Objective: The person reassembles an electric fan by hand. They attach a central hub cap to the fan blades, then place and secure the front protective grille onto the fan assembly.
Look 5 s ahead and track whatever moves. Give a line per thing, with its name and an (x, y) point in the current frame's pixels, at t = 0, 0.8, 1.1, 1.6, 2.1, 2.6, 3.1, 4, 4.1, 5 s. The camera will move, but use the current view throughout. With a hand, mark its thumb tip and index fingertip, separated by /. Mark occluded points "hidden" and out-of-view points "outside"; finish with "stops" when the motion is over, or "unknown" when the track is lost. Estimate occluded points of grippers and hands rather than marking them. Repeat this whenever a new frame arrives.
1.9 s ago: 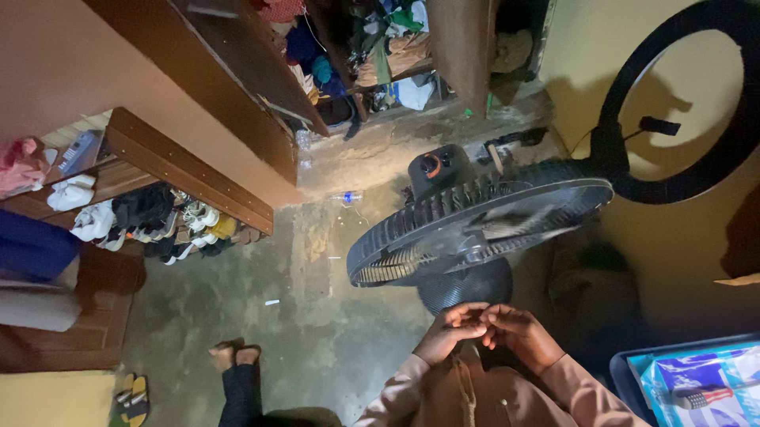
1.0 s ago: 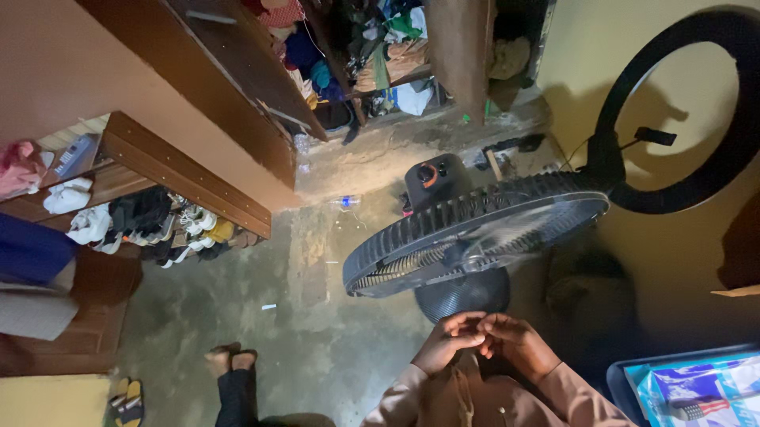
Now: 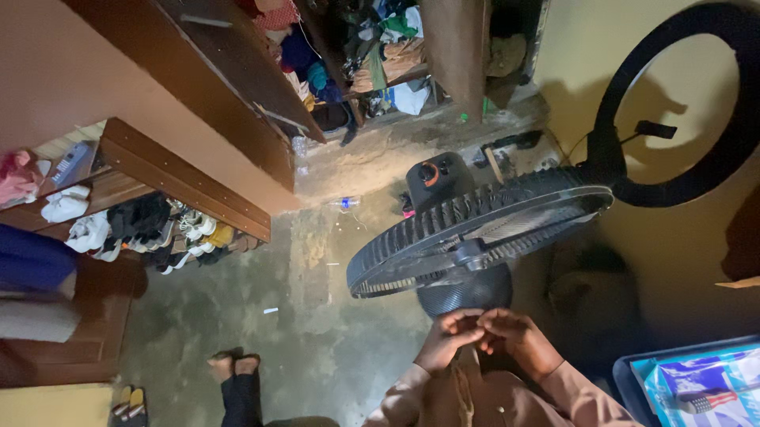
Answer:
left hand: (476, 331)/(481, 314) (426, 296)/(436, 295) (420, 295)/(430, 294) (538, 375)/(561, 348) (492, 348)/(498, 333) stops
right hand: (488, 323)/(480, 326) (472, 315)/(435, 280) (477, 305)/(443, 272) (491, 361)/(480, 337) (496, 358)/(489, 342) (493, 353)/(482, 347) (490, 348)/(483, 350) (488, 353)/(481, 352) (488, 352)/(481, 355) (489, 348)/(482, 348)

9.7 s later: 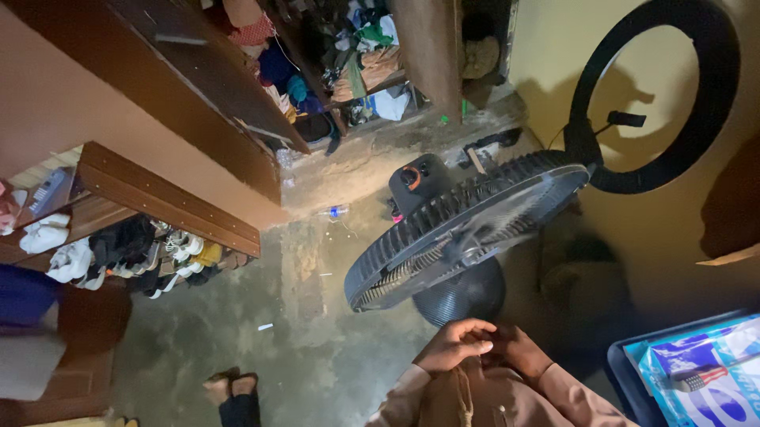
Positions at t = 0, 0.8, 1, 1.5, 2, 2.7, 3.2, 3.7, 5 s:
left hand: (488, 347)/(494, 331) (487, 346)/(493, 331) (488, 345)/(493, 330) (487, 344)/(492, 330) (484, 341)/(491, 326) (427, 301)/(435, 287) (424, 294)/(433, 290) (444, 308)/(433, 287) (467, 334)/(471, 327)
right hand: (485, 341)/(477, 341) (484, 338)/(475, 341) (484, 338)/(476, 339) (484, 339)/(474, 339) (484, 337)/(476, 335) (480, 320)/(473, 296) (484, 296)/(473, 261) (544, 243)/(528, 231) (467, 344)/(456, 337)

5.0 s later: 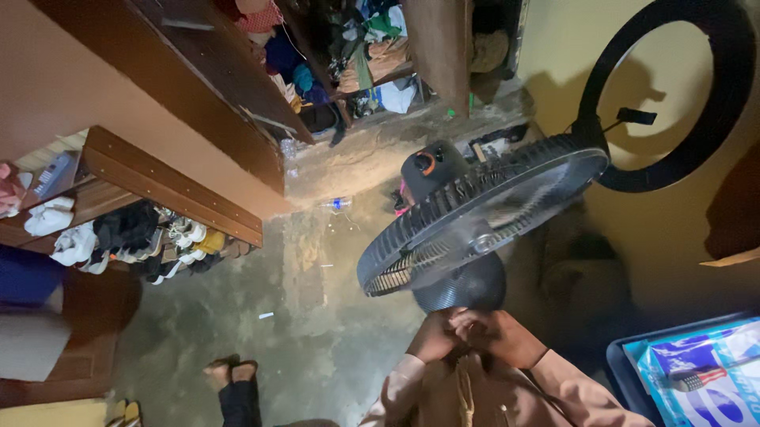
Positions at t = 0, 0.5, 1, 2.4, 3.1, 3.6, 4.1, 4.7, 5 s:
left hand: (466, 329)/(471, 322) (470, 323)/(477, 316) (468, 336)/(480, 321) (476, 349)/(481, 328) (470, 336)/(476, 322) (462, 319)/(466, 304) (461, 316)/(465, 303) (469, 323)/(474, 310) (468, 322)/(474, 308)
right hand: (466, 337)/(456, 331) (470, 336)/(459, 326) (467, 340)/(455, 328) (469, 342)/(460, 331) (481, 338)/(467, 318) (500, 302)/(489, 295) (500, 305)/(491, 303) stops

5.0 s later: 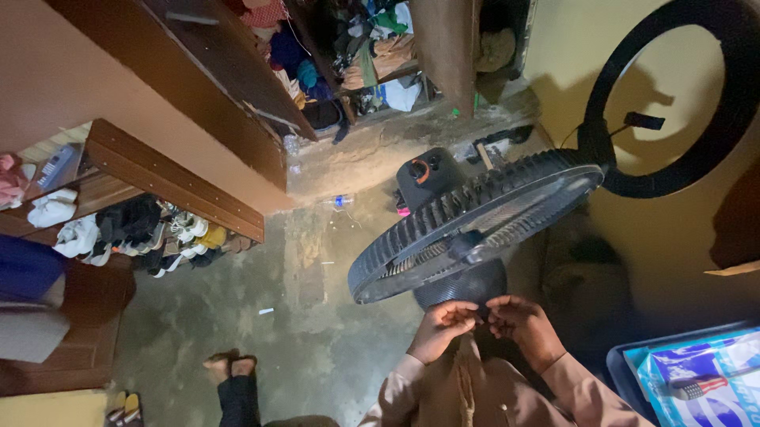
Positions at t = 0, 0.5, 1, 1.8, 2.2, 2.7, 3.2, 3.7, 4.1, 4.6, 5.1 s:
left hand: (471, 322)/(476, 309) (471, 323)/(476, 308) (467, 319)/(474, 306) (443, 300)/(449, 284) (442, 299)/(450, 286) (433, 294)/(440, 281) (424, 298)/(421, 256) (542, 362)/(558, 318) (480, 323)/(490, 308) (478, 318)/(488, 307) (484, 322)/(494, 310)
right hand: (500, 309)/(491, 307) (499, 309)/(491, 307) (499, 308)/(491, 307) (501, 300)/(495, 289) (500, 299)/(497, 284) (504, 286)/(505, 256) (504, 280)/(509, 233) (470, 334)/(464, 301) (496, 323)/(485, 312) (500, 313)/(486, 307) (501, 317)/(489, 311)

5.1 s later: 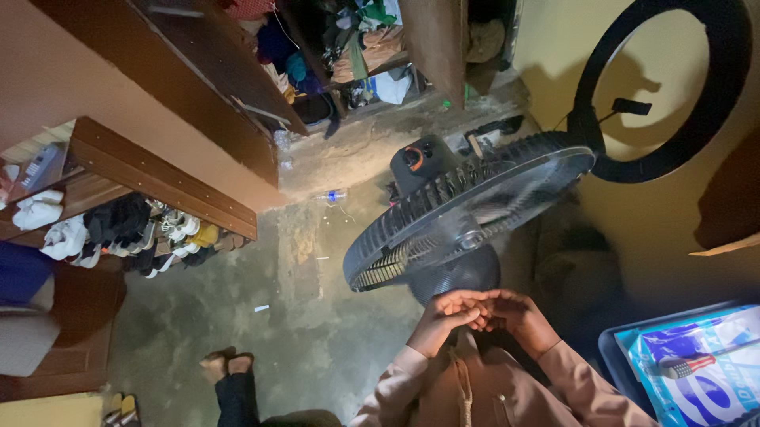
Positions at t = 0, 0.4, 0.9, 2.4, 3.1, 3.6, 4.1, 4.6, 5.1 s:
round black front fan grille: hidden outside outside outside outside (716, 408) (629, 348) (570, 291) (523, 255)
left hand: (476, 310)/(485, 298) (479, 310)/(490, 301) (490, 313)/(499, 303) (658, 359)/(688, 344) (739, 369)/(746, 349) (565, 232)/(585, 233) (488, 314)/(470, 254) (419, 329)/(406, 318) (389, 319)/(364, 305)
right hand: (493, 305)/(482, 299) (498, 305)/(486, 301) (507, 310)/(497, 304) outside outside outside outside (704, 253)/(689, 225) (693, 249)/(672, 243)

